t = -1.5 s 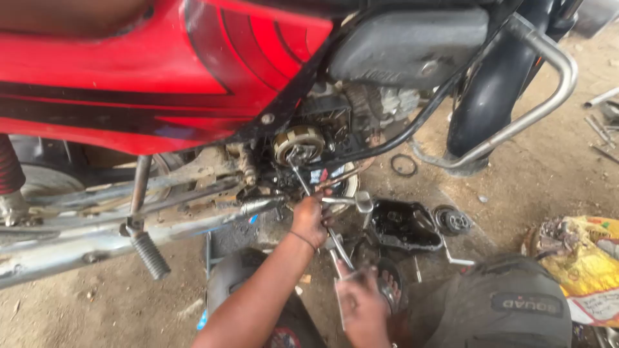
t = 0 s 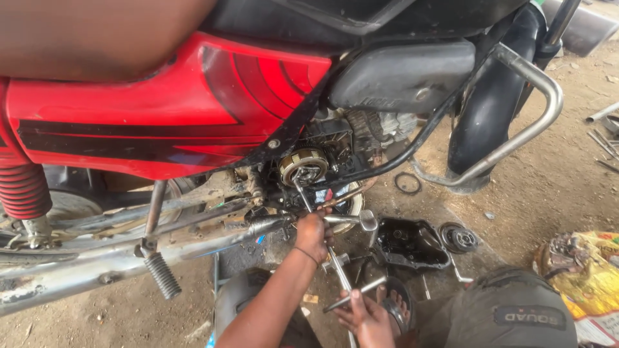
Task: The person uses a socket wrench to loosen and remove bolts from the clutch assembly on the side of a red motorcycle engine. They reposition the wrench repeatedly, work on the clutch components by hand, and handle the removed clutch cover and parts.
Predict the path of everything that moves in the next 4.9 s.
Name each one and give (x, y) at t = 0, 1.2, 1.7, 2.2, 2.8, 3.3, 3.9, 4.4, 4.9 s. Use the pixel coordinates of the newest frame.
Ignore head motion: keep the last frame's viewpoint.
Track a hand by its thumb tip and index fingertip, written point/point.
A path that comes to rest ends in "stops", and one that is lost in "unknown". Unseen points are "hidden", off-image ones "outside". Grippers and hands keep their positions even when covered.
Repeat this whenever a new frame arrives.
metal T-handle socket wrench: (327, 242) (322, 245) (325, 243) (327, 241) (325, 241) (343, 230) (341, 232) stops
left hand: (322, 211)/(331, 212) (320, 212)/(326, 212) (322, 212)/(328, 214) (323, 212)/(328, 214) (322, 212)/(326, 216) (337, 202)/(341, 204) (312, 185)/(328, 189) (313, 179)/(324, 190) (314, 175)/(326, 180)
right hand: (357, 291)/(345, 295) (330, 278)/(334, 253) (336, 279)/(338, 254) (338, 282)/(338, 256) (331, 282)/(337, 256) (358, 268)/(360, 250) (352, 268)/(352, 244) (340, 270)/(347, 246) (343, 273)/(344, 261)

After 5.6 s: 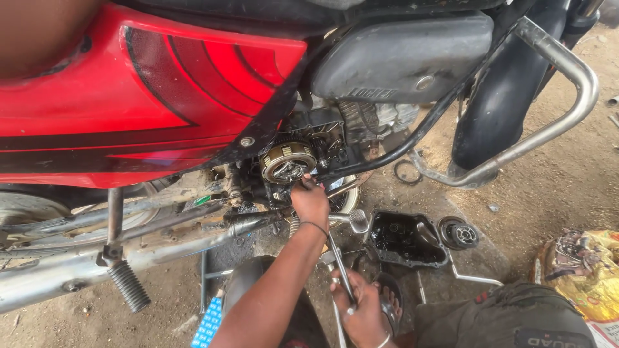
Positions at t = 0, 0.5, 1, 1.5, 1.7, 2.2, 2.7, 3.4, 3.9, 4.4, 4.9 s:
metal T-handle socket wrench: (332, 243) (329, 244) (322, 240) (323, 237) (322, 238) (322, 235) (318, 236) (322, 235) (328, 246) (317, 243) (315, 232)
left hand: (306, 175)/(316, 181) (318, 184)/(309, 189) (291, 177)/(309, 180) (288, 173)/(298, 174) (288, 176)/(295, 174) (326, 221)/(329, 233) (315, 208)/(318, 221) (318, 202)/(320, 212) (320, 203)/(325, 217) (297, 190)/(309, 200) (257, 167)/(283, 181)
right hand: (332, 290)/(332, 277) (330, 293)/(330, 280) (336, 290)/(343, 275) (342, 282)/(346, 266) (343, 283)/(346, 266) (366, 281)/(345, 291) (430, 340)/(427, 342) (340, 328)/(353, 289) (337, 323)/(364, 281) (333, 298)/(332, 263) (347, 289)/(338, 255)

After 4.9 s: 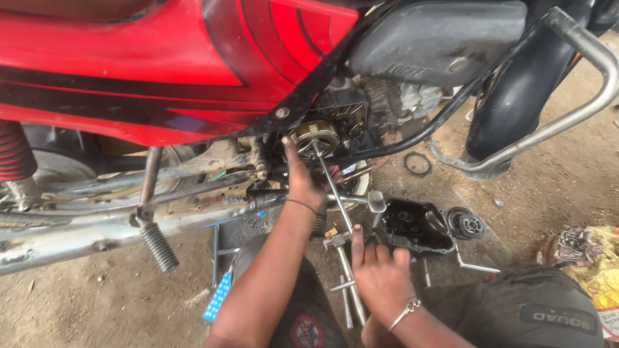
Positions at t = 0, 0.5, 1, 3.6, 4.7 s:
metal T-handle socket wrench: (339, 205) (334, 210) (337, 208) (340, 229) (337, 230)
left hand: (286, 139)/(304, 157) (290, 130)/(305, 135) (293, 130)/(308, 134) (344, 212)/(350, 217) (338, 200)/(342, 204)
right hand: (369, 259)/(361, 227) (340, 272)/(343, 257) (332, 272)/(363, 287) (358, 316)/(362, 303) unknown

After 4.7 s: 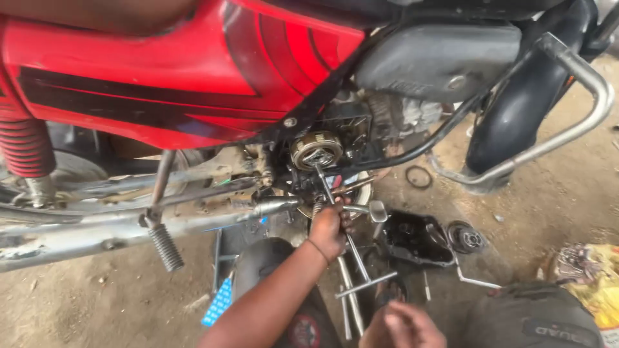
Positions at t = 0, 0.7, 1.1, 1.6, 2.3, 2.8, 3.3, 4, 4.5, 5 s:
left hand: (344, 197)/(349, 201) (335, 187)/(347, 189) (300, 138)/(324, 146) (303, 134)/(321, 140) (306, 137)/(321, 143) (302, 140)/(320, 145) (296, 135)/(327, 142) (298, 135)/(328, 143) (300, 135)/(325, 143) (299, 134)/(321, 140)

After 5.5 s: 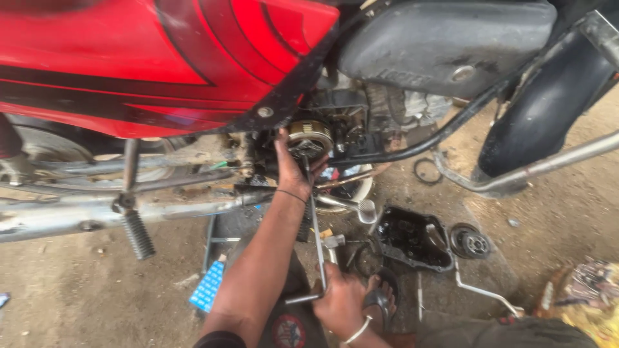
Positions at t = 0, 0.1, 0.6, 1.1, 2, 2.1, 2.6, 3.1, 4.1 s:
left hand: (280, 130)/(307, 137) (280, 130)/(306, 138) (266, 130)/(310, 135) (270, 129)/(312, 134) (287, 126)/(303, 133) (288, 125)/(301, 133) (289, 127)/(301, 132) (268, 133)/(307, 137) (269, 129)/(314, 140)
right hand: (319, 290)/(321, 266) (320, 289)/(321, 266) (340, 277)/(339, 271) (318, 276)/(326, 272) (318, 286)/(321, 268) (319, 285)/(322, 269) (315, 288)/(318, 270) (337, 281)/(338, 268) (328, 280)/(327, 268)

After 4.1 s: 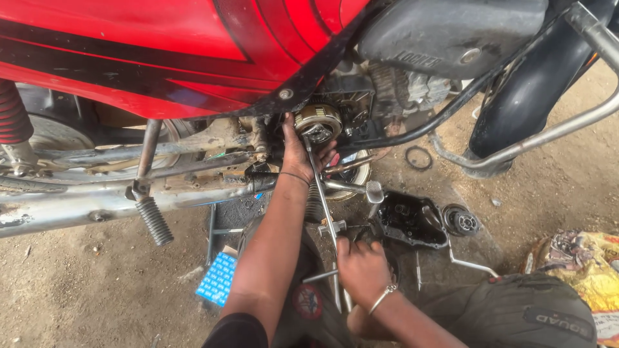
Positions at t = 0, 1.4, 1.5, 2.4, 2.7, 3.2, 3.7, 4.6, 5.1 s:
metal T-handle socket wrench: (325, 205) (320, 208) (320, 207) (343, 199) (341, 197) (342, 195) (342, 198) stops
left hand: (284, 115)/(323, 126) (285, 116)/(319, 126) (284, 118)/(320, 128) (281, 120)/(326, 120) (278, 116)/(319, 119) (282, 118)/(312, 119) (281, 122)/(316, 122) (280, 122)/(317, 124) (279, 124)/(318, 128)
right hand: (348, 260)/(346, 248) (328, 268)/(329, 254) (330, 271)/(331, 253) (368, 255)/(365, 243) (364, 253)/(363, 241) (358, 254)/(348, 241) (356, 258)/(354, 253) (367, 259)/(354, 244) (364, 256)/(353, 244)

